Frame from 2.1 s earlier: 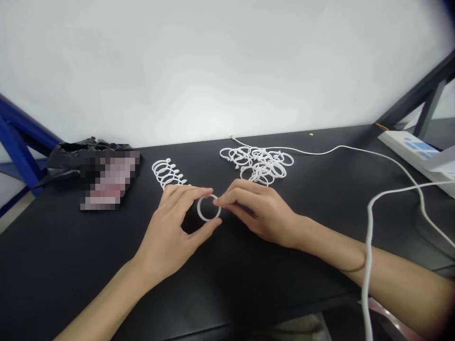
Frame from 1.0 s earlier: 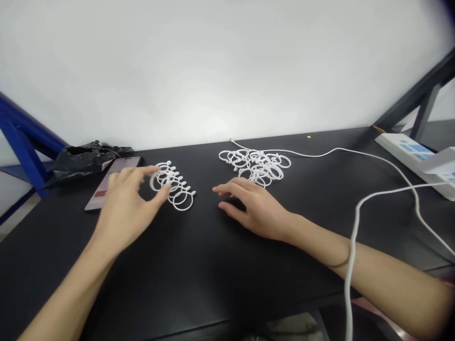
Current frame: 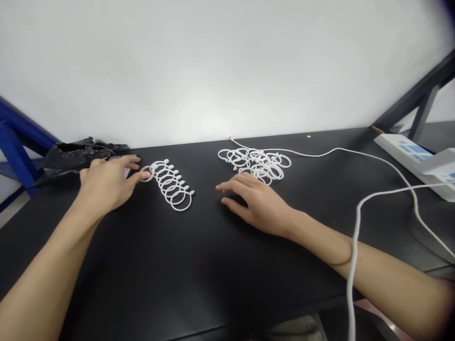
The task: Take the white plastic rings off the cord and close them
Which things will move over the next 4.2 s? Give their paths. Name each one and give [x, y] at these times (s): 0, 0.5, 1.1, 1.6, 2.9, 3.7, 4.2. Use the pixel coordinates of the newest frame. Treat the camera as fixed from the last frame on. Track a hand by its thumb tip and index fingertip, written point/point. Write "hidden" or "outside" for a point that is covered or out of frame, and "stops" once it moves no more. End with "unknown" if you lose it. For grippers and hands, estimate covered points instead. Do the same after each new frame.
white plastic ring: hidden hidden [215, 183] [213, 201] [177, 187] [146, 181] [147, 181]
left hand: [152, 167]/[141, 161] [177, 169]/[175, 165] [207, 182]/[210, 183] [208, 189]/[213, 189] [182, 189]/[177, 175] [156, 182]/[143, 172] [158, 183]/[145, 171]
right hand: [225, 199]/[217, 190] [237, 174]/[239, 167] [218, 194]/[217, 195] [231, 192]/[214, 181] [224, 198]/[217, 174] [226, 204]/[216, 184] [225, 205]/[216, 184]

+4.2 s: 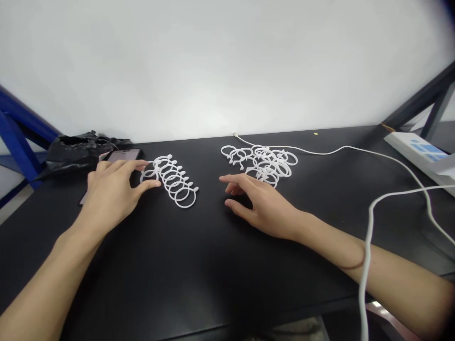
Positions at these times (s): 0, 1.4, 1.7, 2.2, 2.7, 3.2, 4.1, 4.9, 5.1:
white plastic ring: [149, 176] [149, 173] [149, 174] [149, 175] [147, 180] [145, 182] [140, 185] stops
white plastic ring: hidden hidden hidden hidden hidden [220, 178] [203, 204] [146, 186] [146, 186]
left hand: [160, 178]/[147, 166] [154, 176]/[142, 170] [154, 177]/[142, 171] [154, 176]/[143, 170] [147, 172]/[138, 164] [190, 188]/[185, 170] [204, 197]/[209, 188] [155, 185]/[144, 172] [157, 186]/[146, 174]
right hand: [228, 202]/[219, 180] [227, 202]/[219, 185] [228, 202]/[220, 184] [233, 189]/[226, 173] [243, 167]/[233, 163] [223, 181]/[219, 173] [222, 203]/[211, 198] [226, 196]/[219, 178] [235, 183]/[232, 166]

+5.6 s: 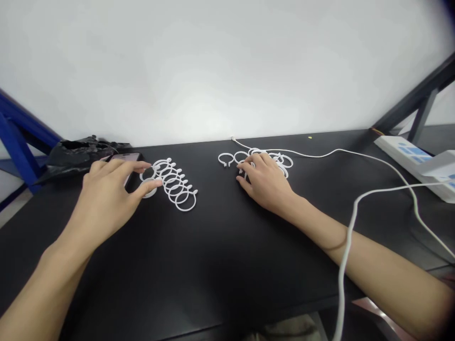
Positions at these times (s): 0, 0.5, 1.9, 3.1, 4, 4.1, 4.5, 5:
white plastic ring: hidden [233, 166] [214, 193] [198, 184] [208, 194] [209, 194] [207, 195] [200, 188]
white plastic ring: hidden [237, 164] [214, 188] [232, 165] [230, 179] stops
left hand: [157, 179]/[148, 168] [194, 195]/[196, 189] [205, 202]/[211, 201] [197, 192]/[197, 195] [207, 205]/[209, 205] [207, 205]/[209, 206] [206, 206]/[210, 206] [197, 197]/[201, 199]
right hand: [239, 176]/[239, 167] [238, 176]/[236, 178] [225, 197]/[219, 186] [240, 171]/[239, 176] [225, 199]/[212, 191] [225, 199]/[212, 191] [223, 195]/[214, 192] [221, 194]/[214, 179]

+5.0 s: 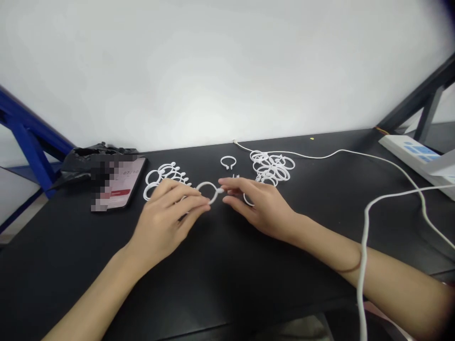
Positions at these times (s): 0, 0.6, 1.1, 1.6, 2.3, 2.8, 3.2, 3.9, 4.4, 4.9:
white plastic ring: [206, 193] [154, 195] stops
white plastic ring: [234, 184] [234, 184] [214, 194] [208, 208] [213, 208] [198, 205] [158, 200] stops
white plastic ring: [228, 161] [228, 161] [228, 161] [228, 161] [228, 161] [228, 161] [228, 162] [220, 211] [225, 223] [174, 212]
left hand: [203, 202]/[207, 204] [162, 191]/[162, 187] [206, 198]/[207, 202] [201, 199]/[211, 189] [217, 216]/[217, 191] [204, 205]/[202, 191] [167, 205]/[161, 189] [215, 221]/[213, 195] [223, 226]/[225, 206] [180, 214]/[178, 200]
right hand: [226, 198]/[219, 184] [238, 188]/[237, 191] [223, 207]/[221, 208] [223, 212]/[210, 202] [227, 208]/[221, 208] [223, 197]/[218, 183] [227, 167]/[230, 165] [233, 213]/[228, 208] [238, 219]/[230, 219] [251, 185]/[249, 176]

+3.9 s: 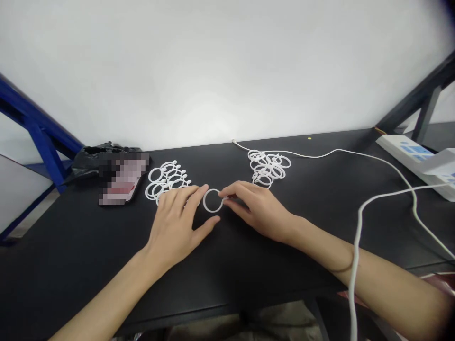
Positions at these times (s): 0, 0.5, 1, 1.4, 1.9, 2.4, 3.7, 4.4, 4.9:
white plastic ring: [213, 200] [218, 210] [174, 202] [170, 200] [171, 204] [171, 197] stops
white plastic ring: hidden hidden [252, 193] [252, 193] [252, 193] [240, 196] [209, 208] [203, 226] [203, 219]
left hand: [210, 211]/[208, 188] [217, 215]/[218, 197] [179, 204]/[177, 192] [177, 204]/[175, 189] [179, 205]/[175, 190] [187, 208]/[186, 198] [195, 213]/[199, 207] [197, 212]/[201, 213] [204, 221]/[202, 206]
right hand: [225, 203]/[221, 199] [228, 207]/[222, 208] [244, 180]/[243, 172] [245, 182]/[247, 175] [243, 184]/[251, 180] [233, 202]/[232, 200] [214, 219]/[216, 223] [214, 221]/[202, 214] [214, 218]/[206, 216]

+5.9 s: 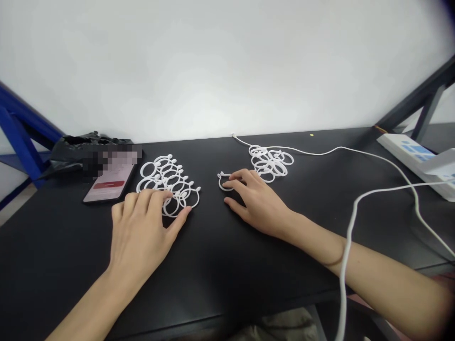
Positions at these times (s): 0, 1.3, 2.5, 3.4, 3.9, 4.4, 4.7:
white plastic ring: [173, 206] hidden hidden [180, 215] stops
white plastic ring: [227, 182] [227, 182] [221, 188] [142, 167] hidden hidden hidden
left hand: [186, 207]/[173, 197] [224, 177]/[222, 184] [227, 193]/[225, 175] [156, 158]/[149, 158] [184, 166]/[184, 167] [197, 173]/[196, 176] [200, 177]/[199, 179]
right hand: [228, 197]/[225, 186] [232, 197]/[230, 195] [237, 188]/[228, 181] [260, 164]/[256, 155] [258, 168]/[256, 159] [260, 167]/[263, 161] [262, 163]/[261, 154]

